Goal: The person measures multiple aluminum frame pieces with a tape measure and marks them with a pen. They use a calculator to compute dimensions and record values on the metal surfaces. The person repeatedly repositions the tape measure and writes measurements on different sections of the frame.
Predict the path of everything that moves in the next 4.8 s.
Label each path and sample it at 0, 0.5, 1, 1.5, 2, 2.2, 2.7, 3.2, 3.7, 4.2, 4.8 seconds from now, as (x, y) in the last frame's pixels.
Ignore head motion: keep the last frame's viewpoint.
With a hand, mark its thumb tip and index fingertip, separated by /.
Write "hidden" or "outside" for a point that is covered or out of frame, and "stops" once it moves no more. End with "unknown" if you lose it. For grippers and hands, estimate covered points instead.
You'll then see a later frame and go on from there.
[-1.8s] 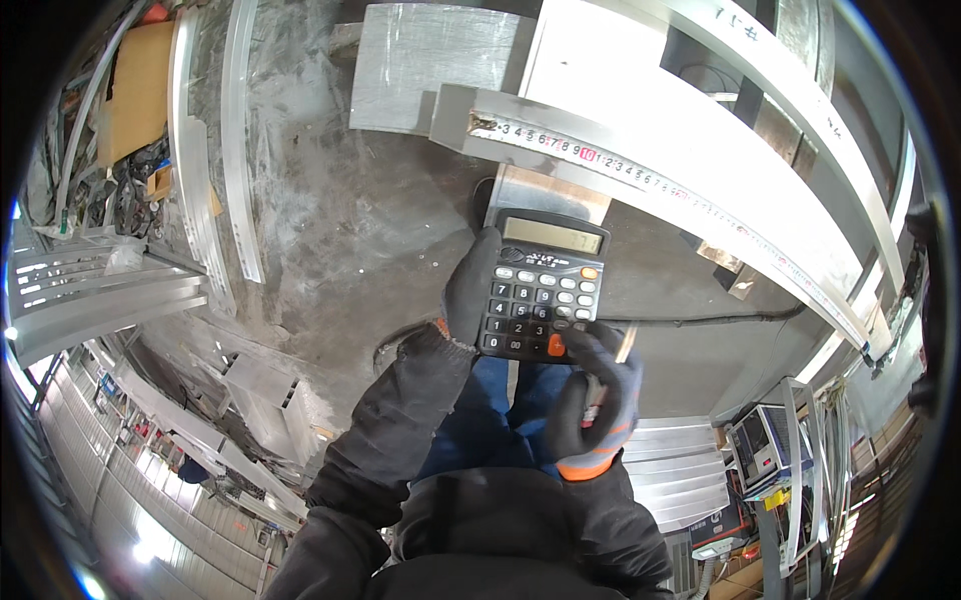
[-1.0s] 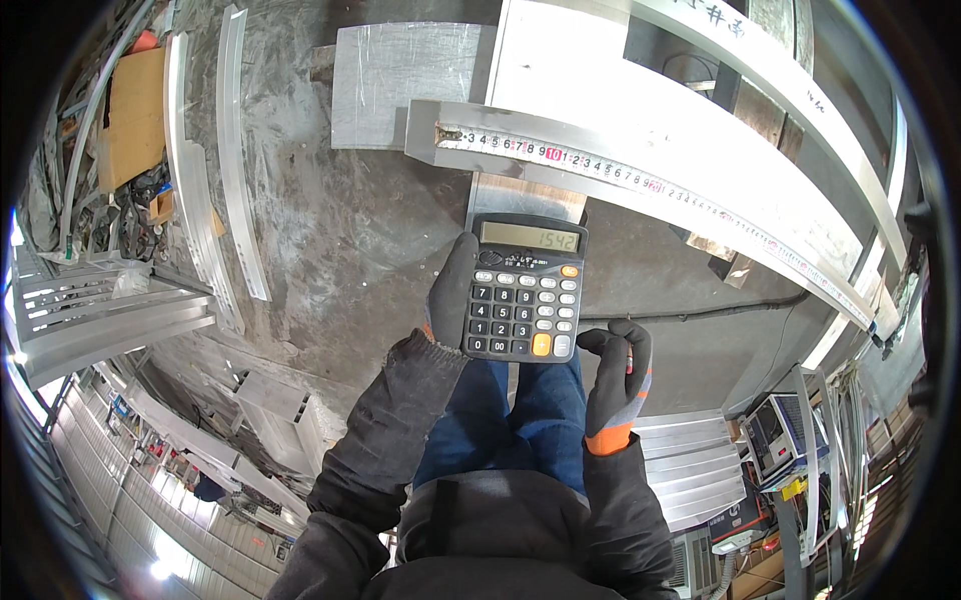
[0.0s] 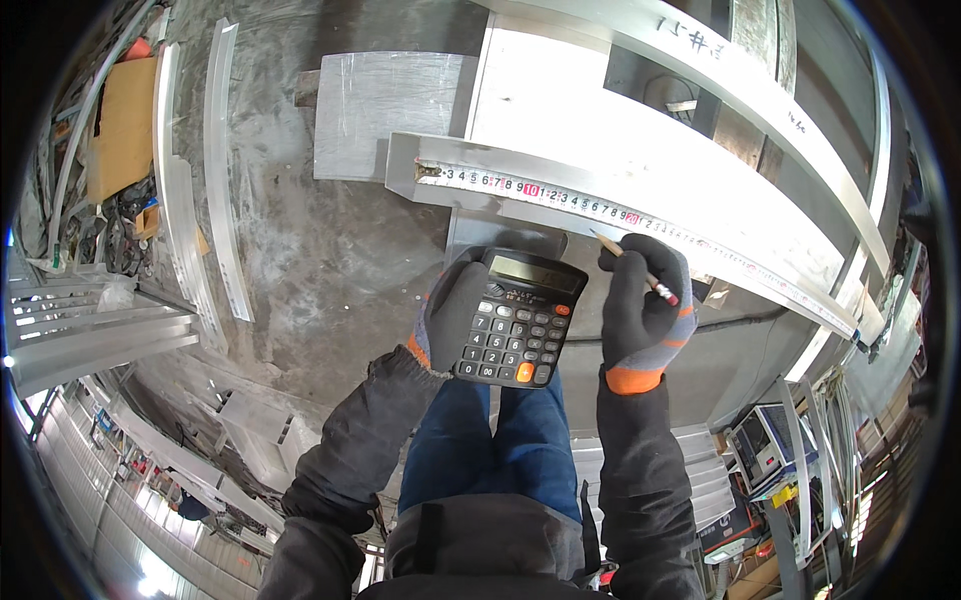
black desktop calculator: (518, 319) (517, 320) (518, 320) (519, 320) (535, 318) (550, 316) (545, 314) (559, 309) stops
pencil with red eraser end: (635, 267) (617, 264) (616, 267) (616, 261) (640, 372) (638, 376) (634, 384) (647, 371) (660, 357) (689, 347) (675, 281)
left hand: (476, 266)/(497, 256) (472, 266)/(496, 255) (472, 266)/(495, 258) (471, 268)/(496, 261) (490, 261)/(514, 258) (508, 258)/(528, 253) (502, 257)/(516, 252) (522, 259)/(526, 247) stops
right hand: (627, 256)/(627, 244) (611, 258)/(614, 240) (611, 259)/(610, 243) (608, 258)/(613, 240) (626, 346)/(618, 325) (602, 367)/(598, 347) (633, 365)/(615, 350) (670, 355)/(647, 343) (688, 357)/(659, 346) (684, 333)/(677, 325) (662, 273)/(676, 256)

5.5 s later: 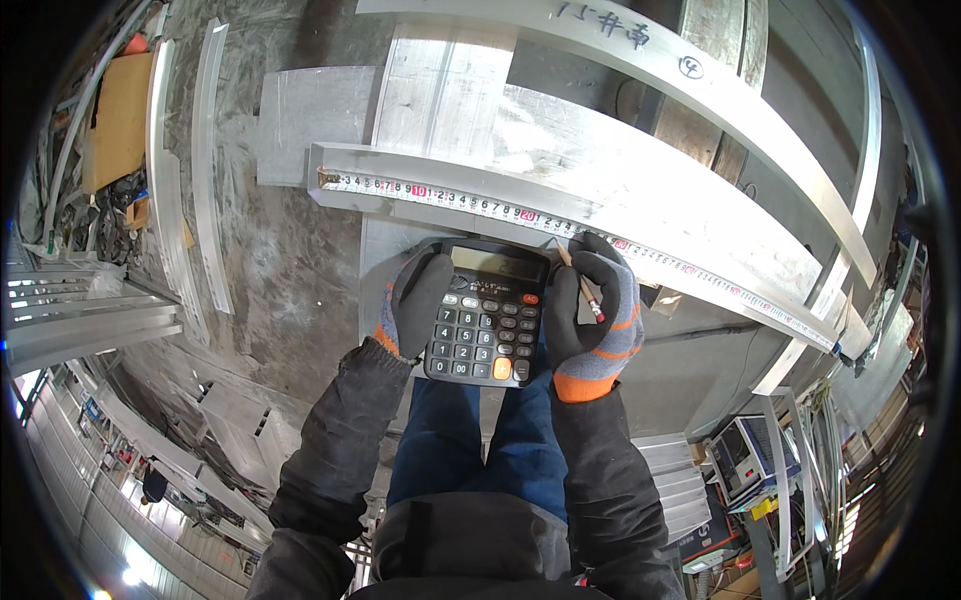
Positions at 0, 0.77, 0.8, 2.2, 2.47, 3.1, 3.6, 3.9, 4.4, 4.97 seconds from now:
pencil with red eraser end: (580, 280) (581, 280) (580, 280) (597, 386) (599, 385) (658, 317) (639, 292) (638, 291) (640, 292) (563, 364)
left hand: (443, 267)/(449, 256) (445, 265)/(450, 254) (444, 265)/(449, 254) (439, 256)/(452, 243) (438, 255)/(453, 244) (428, 254)/(443, 241) (427, 256)/(441, 243) (429, 256)/(443, 245) (427, 258)/(442, 247) (436, 256)/(453, 246)
right hand: (563, 277)/(581, 255) (564, 277)/(579, 258) (564, 277)/(579, 258) (588, 368)/(567, 359) (592, 368)/(572, 357) (651, 310)/(660, 294) (632, 288)/(642, 269) (632, 288)/(641, 270) (622, 291)/(640, 269) (547, 352)/(540, 340)

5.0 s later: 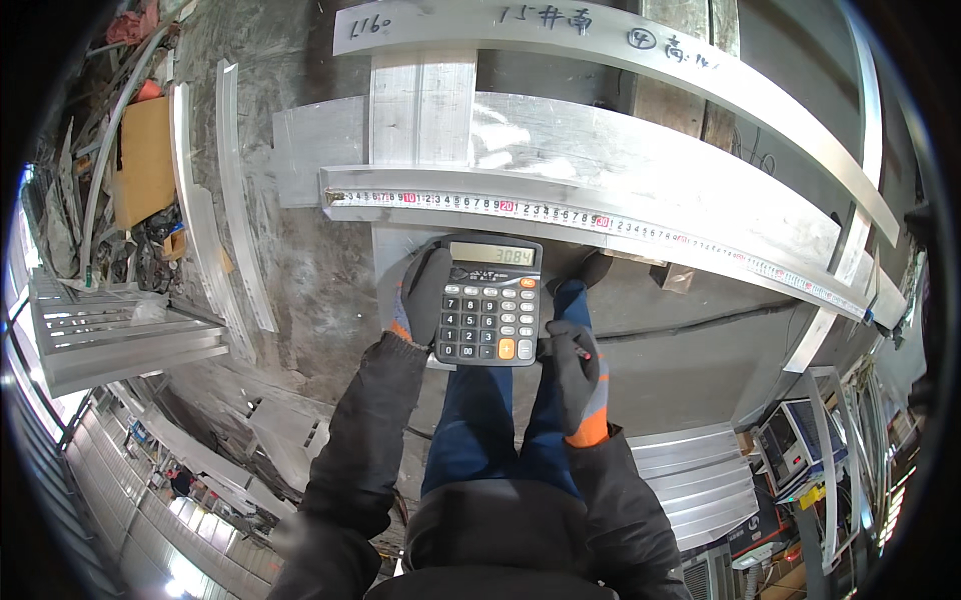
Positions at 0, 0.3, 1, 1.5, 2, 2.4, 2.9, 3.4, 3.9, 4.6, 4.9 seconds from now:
black desktop calculator: (488, 300) (488, 300) (484, 293) (463, 277) (466, 283) (471, 290) stops
pencil with red eraser end: (572, 346) (557, 349) (630, 366) (679, 374) (683, 352) (700, 306) (689, 282) (682, 280) (680, 286) (683, 306) (631, 355)
left hand: (443, 254)/(460, 244) (440, 255)/(454, 243) (438, 251)/(451, 237) (413, 240)/(431, 229) (416, 241)/(432, 230) (424, 248)/(439, 239) stops
right hand: (555, 335)/(549, 325) (538, 345)/(534, 336) (620, 352)/(606, 344) (672, 362)/(654, 352) (678, 344)/(673, 338) (698, 299)/(698, 286) (674, 273)/(686, 257) (668, 275)/(679, 259) (666, 276)/(677, 260) (678, 294)/(680, 275) (614, 340)/(608, 323)

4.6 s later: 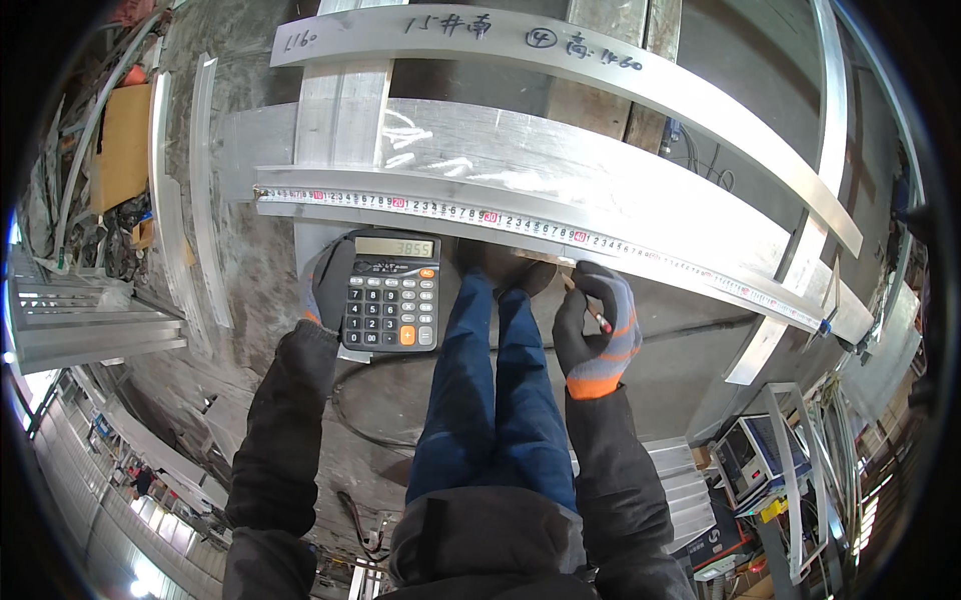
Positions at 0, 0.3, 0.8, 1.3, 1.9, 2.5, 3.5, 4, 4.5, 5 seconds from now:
pencil with red eraser end: (587, 304) (539, 356) (469, 351) (468, 345) (468, 345) (499, 345) (644, 317) (640, 296) stops
right hand: (583, 293)/(584, 273) (521, 339)/(516, 322) (451, 344)/(446, 326) (444, 333)/(438, 327) (447, 330)/(441, 331) (482, 331)/(472, 325) (640, 308)/(642, 292) (635, 285)/(641, 272) stops

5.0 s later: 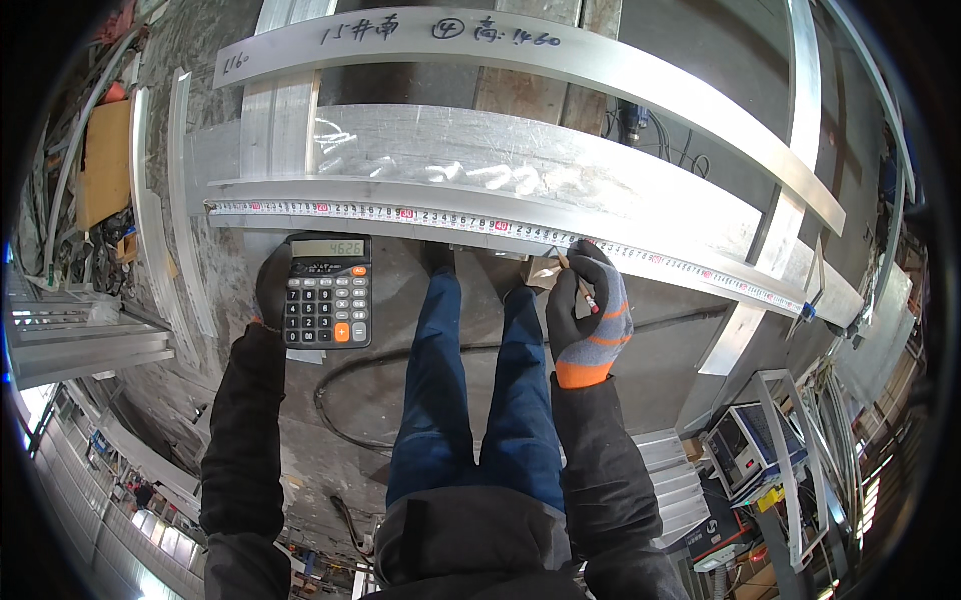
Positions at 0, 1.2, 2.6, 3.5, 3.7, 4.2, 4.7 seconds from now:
black desktop calculator: (329, 292) (551, 411) (609, 458) (670, 445) (687, 440) (693, 443) (673, 455)
left hand: (282, 251)/(307, 238) (496, 374)/(517, 358) (546, 412)/(578, 356) (629, 411)/(650, 370) (651, 417)/(664, 371) (662, 429)/(674, 385) (631, 441)/(649, 399)
right hand: (572, 273)/(576, 259) (632, 474)/(625, 444) (651, 546)/(690, 506) (731, 492)/(739, 460) (747, 482)/(751, 453) (752, 472)/(752, 447) (736, 482)/(734, 457)

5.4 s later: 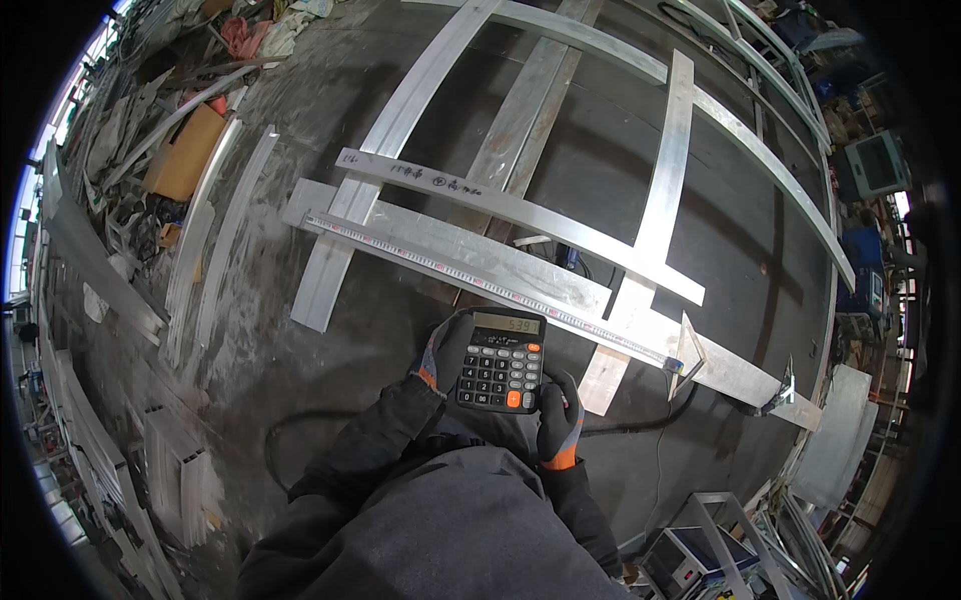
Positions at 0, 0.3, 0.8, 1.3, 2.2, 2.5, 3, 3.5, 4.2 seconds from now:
black desktop calculator: (500, 361) (503, 357) (501, 357) (480, 367) (453, 367) (466, 346) stops
pencil with red eraser end: hidden hidden hidden hidden (535, 333) (534, 327) (508, 314) stops
left hand: (470, 321)/(485, 318) (473, 317)/(487, 312) (470, 319)/(484, 315) (452, 326)/(480, 328) (440, 340)/(451, 329) (467, 325)/(478, 302) (468, 321)/(482, 292) stops
right hand: (550, 389)/(544, 369) (551, 386)/(545, 366) (551, 384)/(544, 368) (620, 393)/(592, 394) (544, 326)/(533, 322) (530, 320)/(529, 315) (506, 313)/(507, 302) stops

